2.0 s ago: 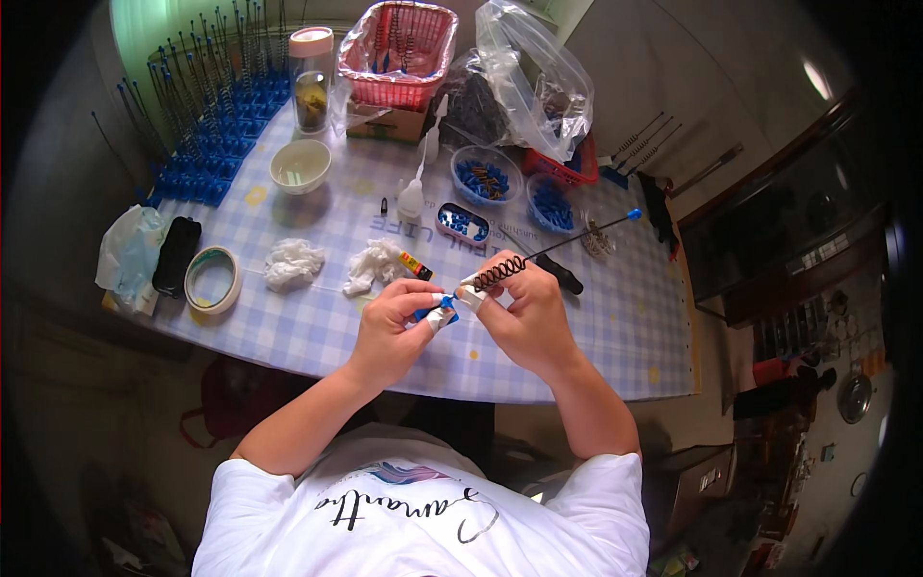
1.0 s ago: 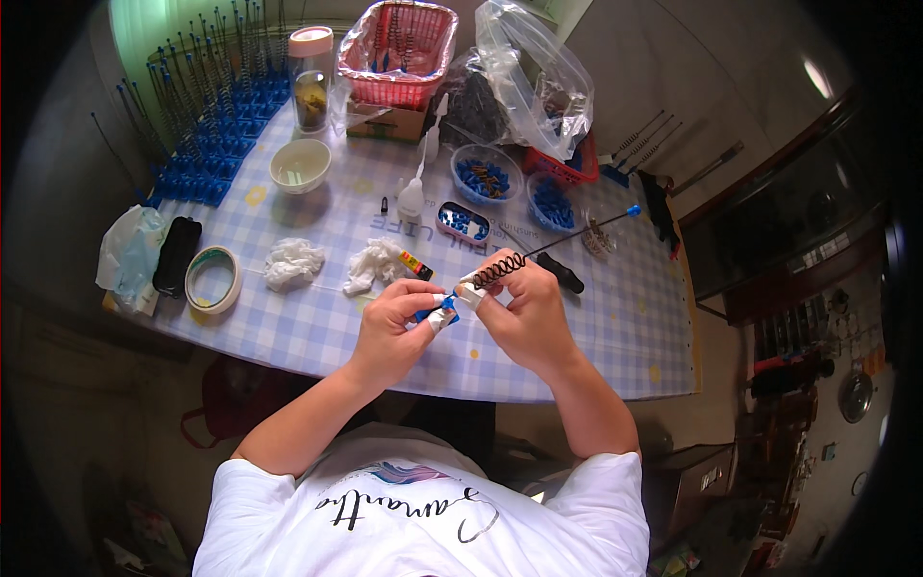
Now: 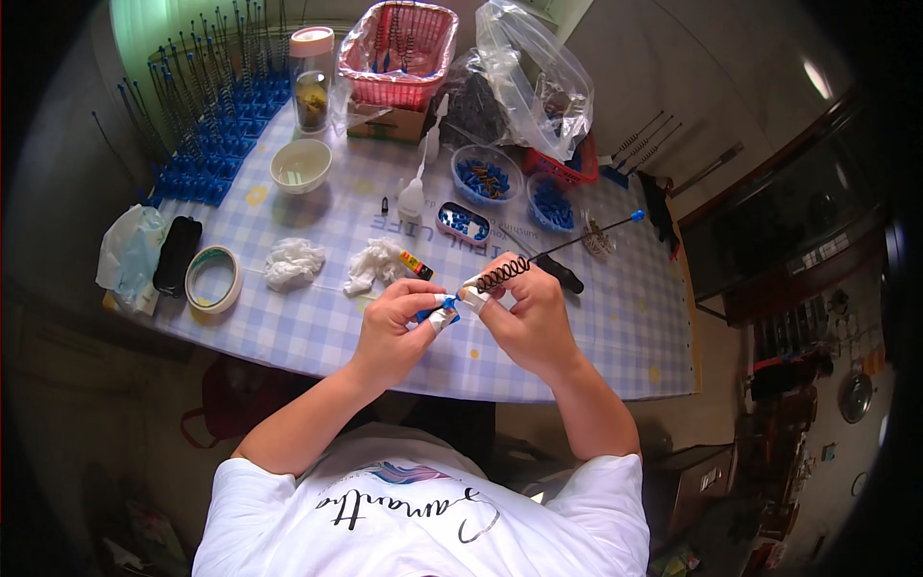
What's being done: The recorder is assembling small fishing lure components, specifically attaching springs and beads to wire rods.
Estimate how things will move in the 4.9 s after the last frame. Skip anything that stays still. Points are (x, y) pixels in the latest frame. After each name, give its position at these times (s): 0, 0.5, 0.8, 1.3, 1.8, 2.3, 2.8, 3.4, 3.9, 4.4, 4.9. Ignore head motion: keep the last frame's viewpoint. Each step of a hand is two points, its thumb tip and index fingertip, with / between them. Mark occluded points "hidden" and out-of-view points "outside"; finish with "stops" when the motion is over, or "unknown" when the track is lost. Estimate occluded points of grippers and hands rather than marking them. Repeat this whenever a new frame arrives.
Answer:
black coiled wire rod with blue base and tip: (509, 270) (510, 272) (515, 274) (517, 271) (520, 270) (519, 270) (520, 270) (521, 269) (528, 269) (548, 279) (558, 288)
left hand: (446, 317)/(447, 301) (445, 319)/(452, 300) (446, 319)/(453, 301) (447, 317)/(450, 303) (451, 317)/(452, 301) (451, 318)/(452, 300) (453, 319)/(453, 302) (452, 318)/(453, 301) (455, 318)/(455, 299) (467, 323)/(470, 302) (475, 330)/(478, 312)
right hand: (478, 298)/(475, 294) (472, 302)/(474, 299) (477, 299)/(480, 299) (475, 296)/(480, 295) (476, 295)/(480, 292) (476, 295)/(477, 293) (476, 297)/(477, 294) (475, 299)/(473, 295) (475, 306)/(476, 296) (489, 313)/(488, 300) (495, 319)/(494, 307)

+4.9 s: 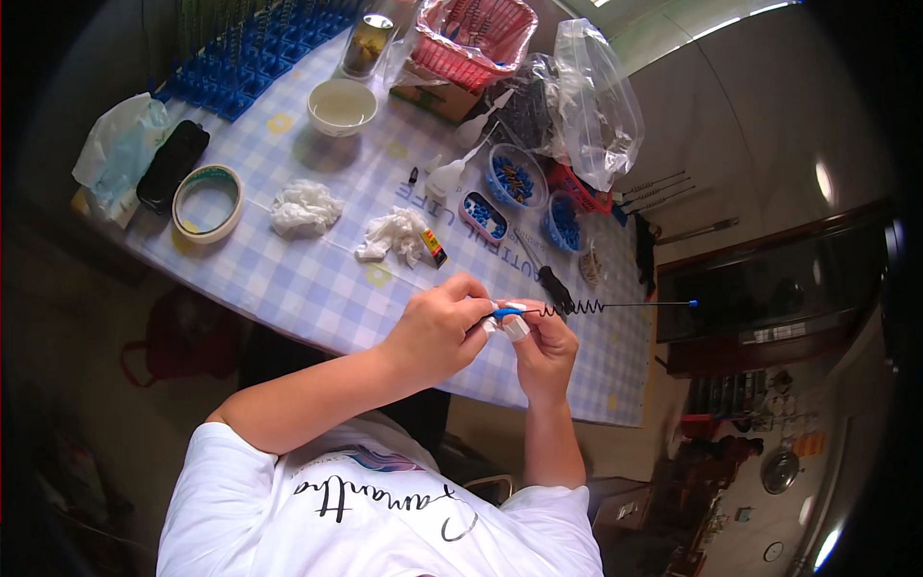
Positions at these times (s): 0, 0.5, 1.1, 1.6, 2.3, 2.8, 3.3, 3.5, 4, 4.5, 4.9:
black coiled wire rod with blue base and tip: (573, 307) (575, 309) (577, 306) (577, 307) (538, 303) (535, 300) (555, 303) (557, 303) stops
left hand: (483, 327)/(490, 311) (489, 331)/(493, 317) (488, 332)/(495, 315) (491, 331)/(496, 316) (480, 319)/(485, 310) (499, 300)/(512, 273) (533, 308)/(559, 295) stops

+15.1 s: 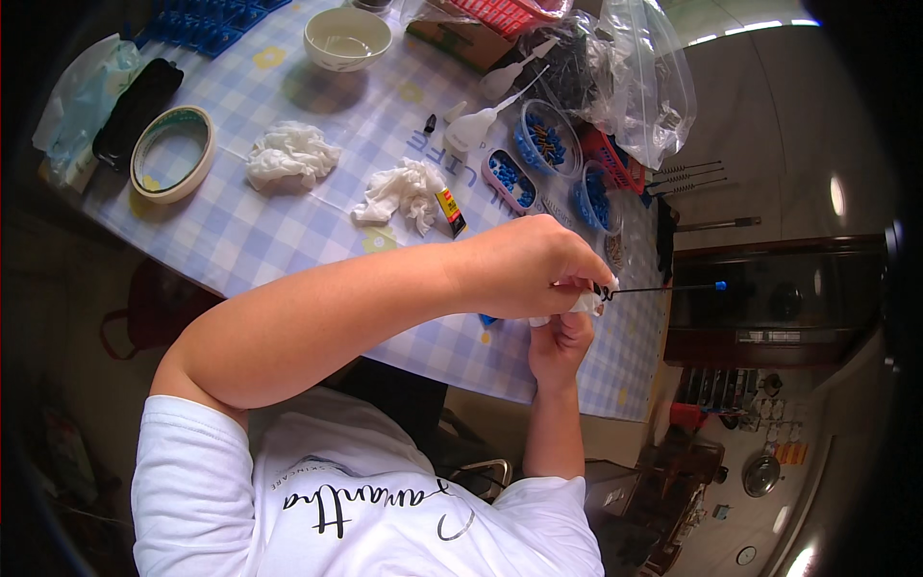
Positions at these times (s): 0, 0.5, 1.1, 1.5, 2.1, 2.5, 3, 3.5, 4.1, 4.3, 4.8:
black coiled wire rod with blue base and tip: (596, 291) (593, 290) (587, 292) (571, 288) (566, 287) stops
left hand: (571, 294)/(605, 284) (568, 294)/(601, 281) (561, 297)/(597, 284) (564, 300)/(588, 284) (557, 297)/(589, 277) (551, 303)/(583, 277) (546, 298)/(575, 275) stops
right hand: (532, 307)/(539, 285) (529, 305)/(535, 283) (522, 303)/(524, 286) (517, 303)/(526, 285) (516, 302)/(526, 279) (516, 303)/(531, 266) (516, 302)/(525, 274) stops

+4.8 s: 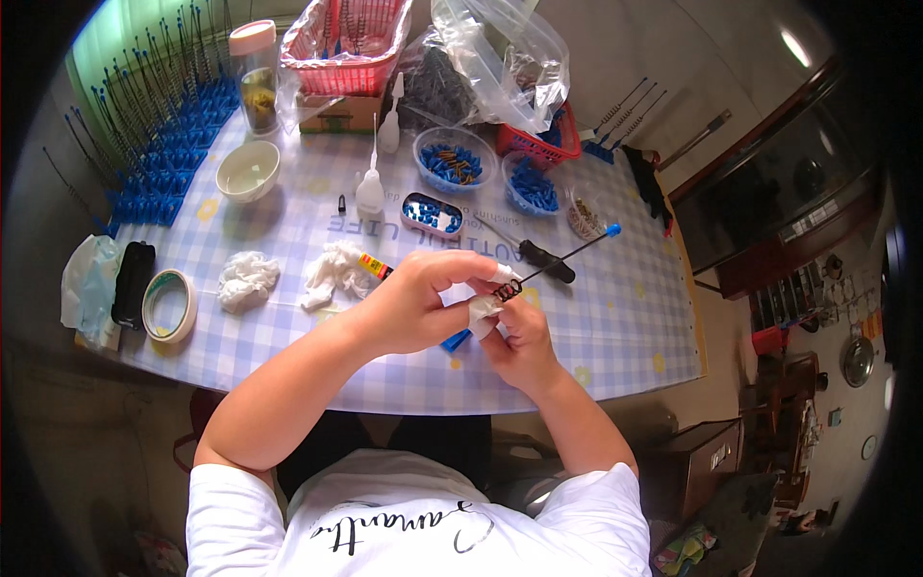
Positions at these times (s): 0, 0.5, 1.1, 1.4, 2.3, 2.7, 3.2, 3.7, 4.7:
black coiled wire rod with blue base and tip: (506, 291) (508, 292) (509, 292) (511, 292) (511, 291) (512, 292) (512, 291) (514, 291) (527, 286)

